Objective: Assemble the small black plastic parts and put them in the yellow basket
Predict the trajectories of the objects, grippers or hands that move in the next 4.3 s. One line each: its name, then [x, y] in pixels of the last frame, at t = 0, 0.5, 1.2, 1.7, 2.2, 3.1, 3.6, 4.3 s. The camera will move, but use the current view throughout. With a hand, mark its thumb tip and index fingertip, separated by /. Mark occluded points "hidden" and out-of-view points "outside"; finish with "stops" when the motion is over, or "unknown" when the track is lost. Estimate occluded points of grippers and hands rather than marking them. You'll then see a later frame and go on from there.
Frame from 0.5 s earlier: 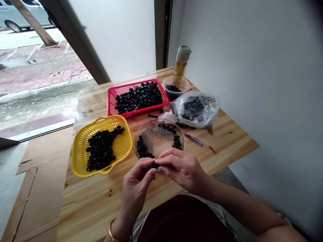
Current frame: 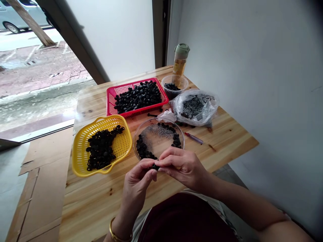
small black plastic ring housing: [154, 167] [164, 177] [162, 176] hidden hidden hidden hidden hidden
small black plastic insert: [156, 167] [166, 177] [163, 176] hidden hidden hidden hidden hidden
small black plastic insert: hidden hidden hidden hidden hidden hidden [179, 143] [171, 152]
left hand: [155, 171]/[157, 166] [164, 179]/[167, 172] [162, 179]/[167, 170] [135, 167]/[140, 158] [141, 163]/[147, 158] [152, 150]/[153, 153] [158, 145]/[161, 145] [166, 150]/[166, 152]
right hand: [160, 169]/[153, 168] [168, 187]/[162, 164] [163, 184]/[163, 177] [145, 93]/[145, 93] [154, 152]/[152, 155] [170, 132]/[166, 132] [181, 144]/[174, 138] [173, 153]/[167, 149]

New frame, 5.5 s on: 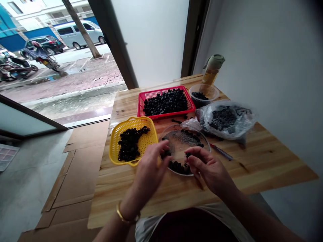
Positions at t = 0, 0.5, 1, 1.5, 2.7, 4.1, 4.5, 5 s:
small black plastic insert: [187, 156] [186, 157] [183, 158] [187, 159] [178, 166] [179, 170] [180, 173] [180, 177]
small black plastic ring housing: hidden hidden [159, 151] [178, 159] [176, 164] [177, 169] [178, 173] [179, 177]
left hand: [165, 154]/[168, 146] [139, 146]/[141, 145] [160, 154]/[158, 149] [179, 162]/[177, 157] [177, 169]/[174, 160] [177, 173]/[175, 166] [178, 177]/[176, 169] [180, 181]/[179, 173]
right hand: [188, 157]/[185, 154] [187, 157]/[183, 155] [184, 160]/[180, 155] [187, 163]/[181, 157] [182, 169]/[177, 166] [184, 173]/[174, 163] [185, 177]/[176, 168] [185, 181]/[179, 179]

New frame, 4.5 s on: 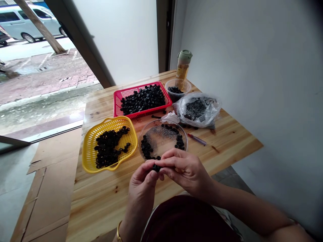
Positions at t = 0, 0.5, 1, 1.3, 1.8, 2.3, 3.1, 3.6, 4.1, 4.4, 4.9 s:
small black plastic insert: [157, 168] [158, 172] [163, 176] [162, 175] [160, 172] [156, 166] hidden hidden hidden hidden hidden
small black plastic ring housing: [155, 168] [156, 172] [162, 176] [161, 175] [159, 172] [155, 166] [155, 167] [153, 159] [141, 177] [138, 189] [137, 184]
small purple and red screwdriver: [197, 139] [197, 139] [197, 139] [197, 139] [197, 139] [197, 139] [196, 138] [204, 148] hidden hidden hidden
left hand: [156, 172]/[154, 164] [158, 175]/[157, 168] [161, 179]/[163, 173] [160, 179]/[163, 171] [158, 175]/[161, 168] [152, 168]/[153, 162] [152, 166]/[163, 168] [152, 160]/[159, 156] [142, 179]/[147, 173] [139, 189]/[142, 182] [139, 186]/[140, 178]
right hand: [162, 170]/[152, 163] [162, 175]/[156, 174] [165, 180]/[161, 179] [164, 180]/[161, 178] [162, 171]/[162, 175] [158, 171]/[154, 163] [199, 142]/[194, 140] [210, 147]/[203, 144] [204, 190]/[197, 191] [210, 189]/[204, 194] [184, 127]/[179, 126]

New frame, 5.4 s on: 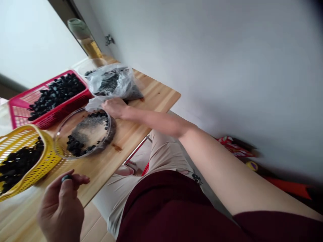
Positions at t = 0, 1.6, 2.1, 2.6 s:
small black plastic ring housing: [67, 179] [37, 223] outside outside
left hand: [71, 178]/[74, 174] [39, 219]/[44, 217] outside outside

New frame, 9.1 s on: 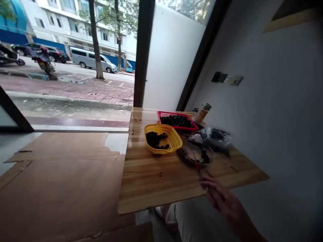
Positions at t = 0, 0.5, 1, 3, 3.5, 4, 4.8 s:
small purple and red screwdriver: [200, 175] [209, 162] [215, 154] hidden [218, 150] [211, 149] [221, 153]
right hand: [209, 189]/[199, 187] [207, 145]/[205, 143] [219, 154]/[217, 154] unknown

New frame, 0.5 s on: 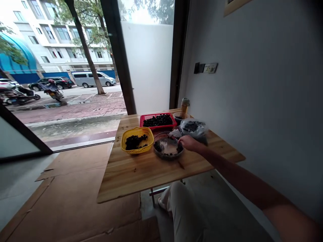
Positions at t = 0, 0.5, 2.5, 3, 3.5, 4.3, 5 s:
small purple and red screwdriver: [178, 155] [188, 146] hidden [187, 143] [186, 142] [177, 145] [175, 142]
right hand: [175, 140]/[175, 138] [190, 145]/[190, 146] unknown

